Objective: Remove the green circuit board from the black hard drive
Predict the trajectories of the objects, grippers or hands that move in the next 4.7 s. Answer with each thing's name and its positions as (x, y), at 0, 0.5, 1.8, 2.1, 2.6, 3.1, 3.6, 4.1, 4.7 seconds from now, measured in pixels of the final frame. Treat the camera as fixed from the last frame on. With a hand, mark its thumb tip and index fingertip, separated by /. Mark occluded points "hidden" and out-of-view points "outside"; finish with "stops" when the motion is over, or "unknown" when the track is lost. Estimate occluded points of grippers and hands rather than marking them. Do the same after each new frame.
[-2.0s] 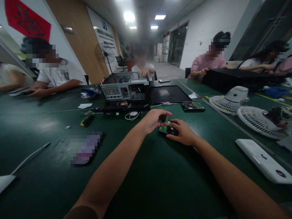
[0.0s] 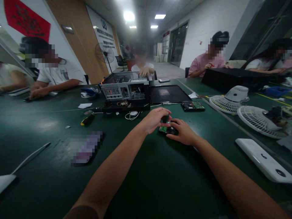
left hand: (169, 113)/(172, 113) (168, 112)/(170, 114) (168, 110)/(170, 111) (169, 111)/(172, 114) (173, 115)/(174, 117) (173, 119)/(176, 117) (174, 116)/(175, 118) (172, 113)/(170, 114) (171, 112)/(173, 114)

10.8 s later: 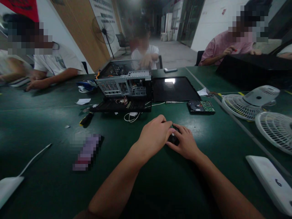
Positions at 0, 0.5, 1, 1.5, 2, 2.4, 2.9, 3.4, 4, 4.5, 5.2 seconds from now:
left hand: (175, 128)/(173, 127) (174, 128)/(173, 126) (169, 126)/(171, 124) (171, 126)/(175, 127) (172, 123)/(176, 123) (173, 126)/(177, 126) (172, 127)/(176, 126) (169, 126)/(174, 122) (168, 126)/(171, 126) (169, 123)/(171, 124) (168, 124)/(168, 123)

